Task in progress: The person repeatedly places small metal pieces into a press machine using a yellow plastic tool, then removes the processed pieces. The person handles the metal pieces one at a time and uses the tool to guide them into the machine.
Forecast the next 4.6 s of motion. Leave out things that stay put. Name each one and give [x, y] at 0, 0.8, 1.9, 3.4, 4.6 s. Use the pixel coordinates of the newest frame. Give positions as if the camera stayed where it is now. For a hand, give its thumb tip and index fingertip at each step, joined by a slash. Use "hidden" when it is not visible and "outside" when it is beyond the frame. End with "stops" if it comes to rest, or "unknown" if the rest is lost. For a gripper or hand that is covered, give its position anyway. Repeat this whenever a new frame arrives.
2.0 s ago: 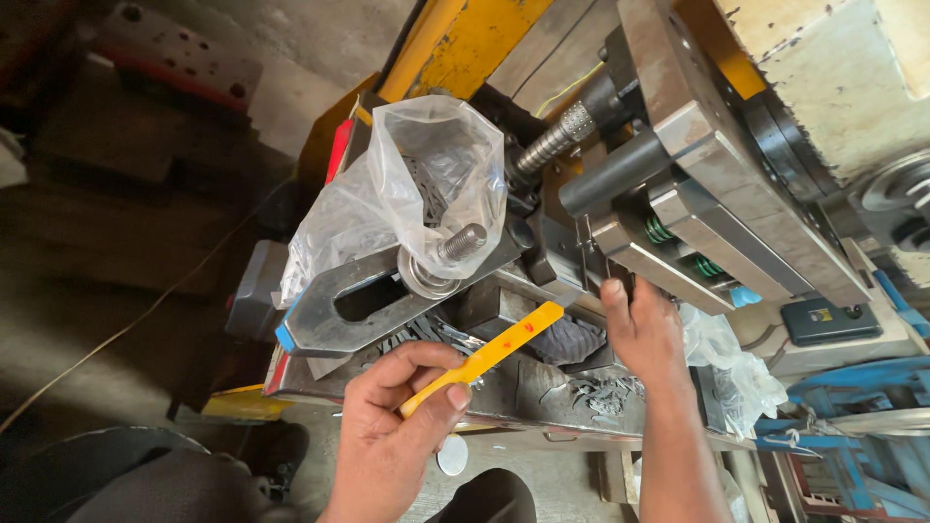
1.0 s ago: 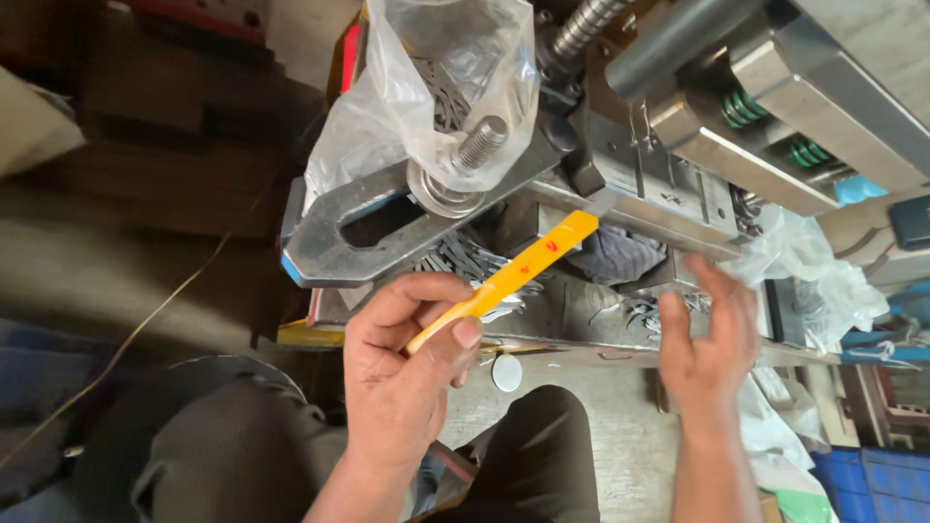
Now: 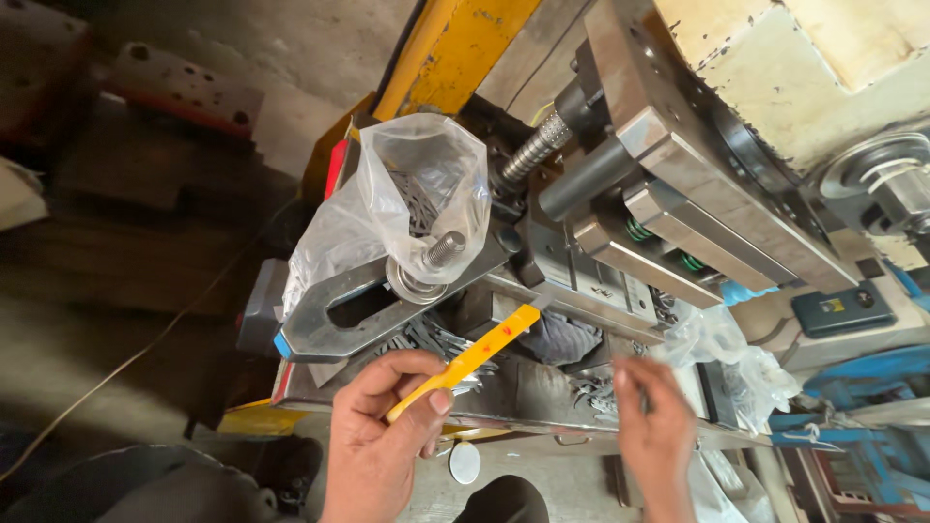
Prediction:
yellow plastic tool with metal tip: [471, 359] [481, 360] [489, 366] [548, 261] [542, 270]
small thin metal strip: [553, 334] [606, 251] [605, 270] hidden hidden
left hand: [443, 398]/[441, 376] [459, 401]/[457, 375] [467, 407]/[464, 380] [532, 270]/[525, 261] [523, 279]/[524, 273]
right hand: [616, 375]/[619, 361] [607, 265]/[611, 259] [592, 296]/[625, 264] [541, 308]/[573, 237] [547, 303]/[584, 240]

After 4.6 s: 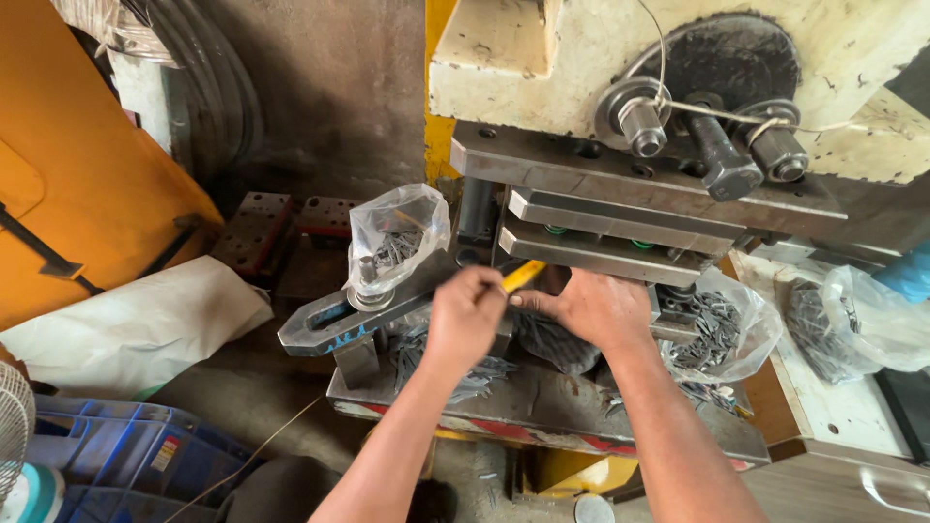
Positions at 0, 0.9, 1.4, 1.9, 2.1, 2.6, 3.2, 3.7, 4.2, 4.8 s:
yellow plastic tool with metal tip: [517, 278] [459, 337] [458, 349] [464, 352] [458, 352] [452, 352] [448, 353] [451, 355] [451, 353] [437, 353]
left hand: [499, 288]/[501, 283] [437, 368]/[441, 363] [444, 373]/[447, 365] [449, 376]/[452, 372] [446, 376]/[448, 370] [439, 374]/[441, 368] [437, 375]/[439, 370] [439, 378]/[442, 371] [440, 377]/[442, 372] [425, 378]/[427, 370]
right hand: [513, 303]/[556, 243] [532, 300]/[533, 279] [429, 253]/[423, 221] [529, 309]/[557, 247] [519, 304]/[533, 243] [511, 300]/[526, 245] [524, 291]/[520, 277] [506, 314]/[526, 249] [535, 298]/[562, 233] [520, 315]/[527, 277]

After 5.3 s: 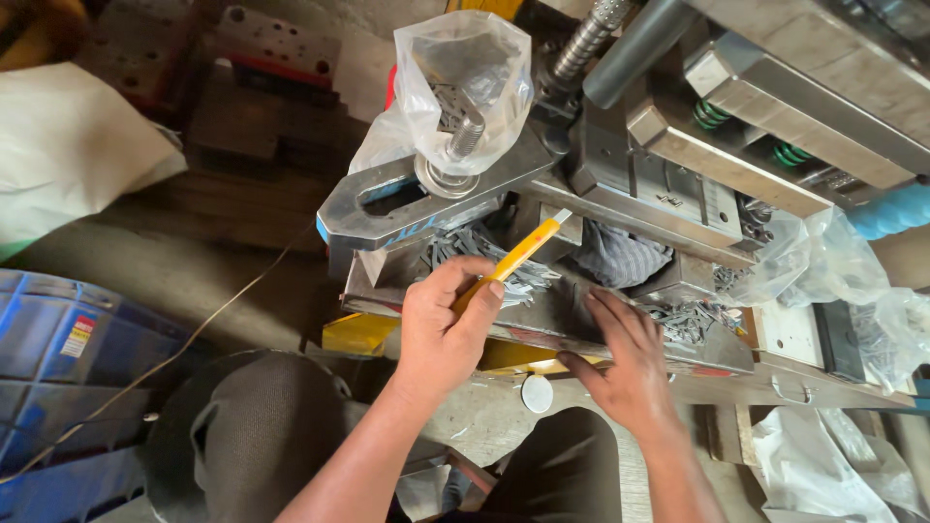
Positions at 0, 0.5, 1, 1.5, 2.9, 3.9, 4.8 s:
yellow plastic tool with metal tip: [510, 263] [514, 262] [515, 260] [522, 262] [519, 263] [530, 265] [529, 270]
small thin metal strip: hidden [636, 339] [650, 186] hidden hidden hidden hidden
left hand: [496, 287]/[494, 279] [500, 285]/[501, 277] [504, 283]/[504, 275] [510, 286]/[510, 277] [510, 286]/[511, 275] [516, 288]/[515, 281] [516, 295]/[514, 286]
right hand: [570, 354]/[592, 299] [613, 322]/[611, 307] [654, 212]/[665, 192] [622, 192]/[660, 146] [630, 206]/[675, 140] [606, 224]/[666, 140] [628, 206]/[661, 155]

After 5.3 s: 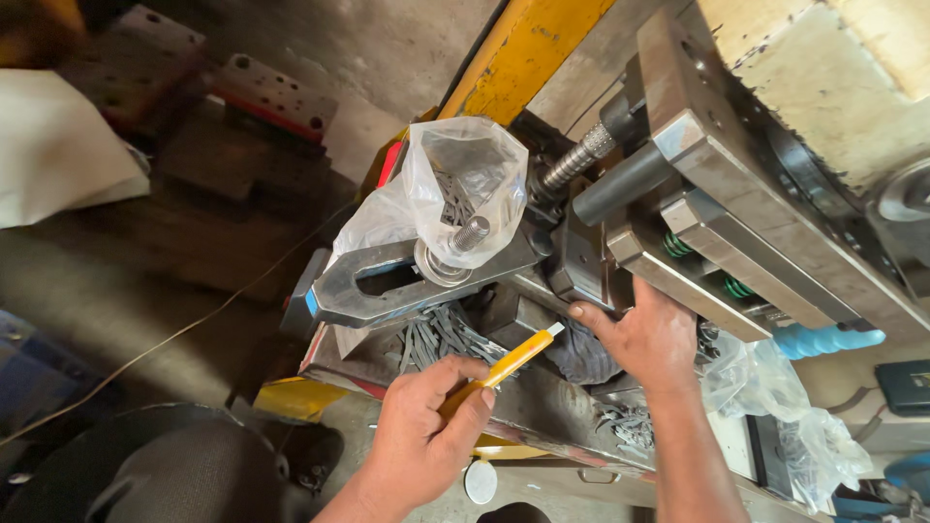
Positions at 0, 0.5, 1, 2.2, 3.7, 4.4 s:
yellow plastic tool with metal tip: [501, 370] [502, 366] [486, 367] [455, 376] [473, 381] [471, 325]
left hand: [486, 394]/[484, 387] [487, 390]/[486, 381] [469, 393]/[468, 382] [441, 403]/[437, 390] [455, 407]/[453, 395] [438, 356]/[442, 349]
right hand: [570, 311]/[631, 256] [571, 310]/[628, 253] [550, 419]/[551, 408] [598, 337]/[660, 292] [560, 421]/[559, 434] [540, 435]/[546, 442]

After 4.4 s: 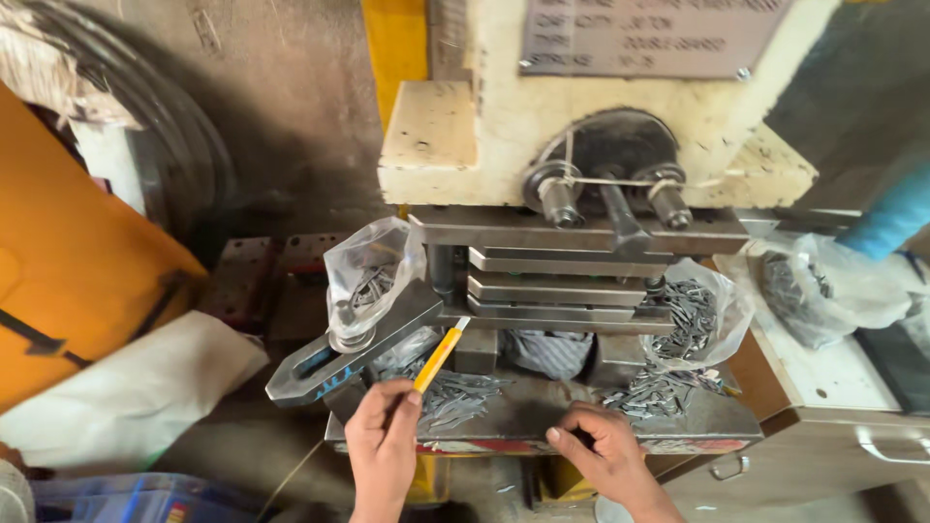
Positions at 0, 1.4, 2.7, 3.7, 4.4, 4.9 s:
yellow plastic tool with metal tip: [434, 362] [482, 311] [445, 362] [438, 374] [452, 368] [455, 373]
left hand: [415, 396]/[417, 389] [464, 322]/[466, 318] [426, 388]/[429, 382] [429, 396]/[431, 386] [448, 390]/[445, 383] [444, 401]/[444, 392]
right hand: [551, 432]/[565, 437] [545, 437]/[554, 435] [533, 384]/[540, 349] [506, 317]/[504, 282] [445, 303]/[445, 286] [504, 307]/[512, 249]

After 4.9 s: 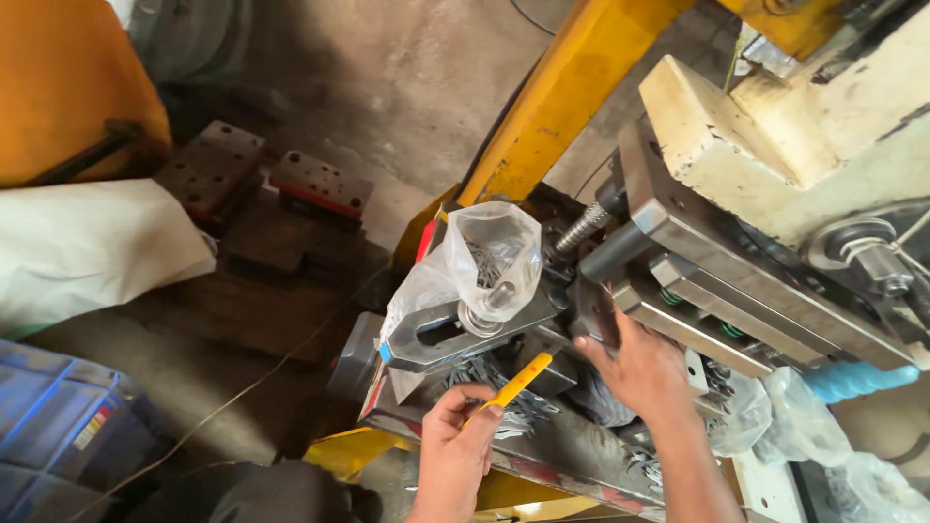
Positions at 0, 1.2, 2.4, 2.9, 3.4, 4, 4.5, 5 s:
right hand: [583, 340]/[613, 289] [609, 353]/[601, 318] [600, 350]/[627, 297] [598, 350]/[626, 303] [584, 362]/[626, 302] [591, 444]/[597, 431] [556, 421]/[562, 405] [592, 448]/[596, 439]

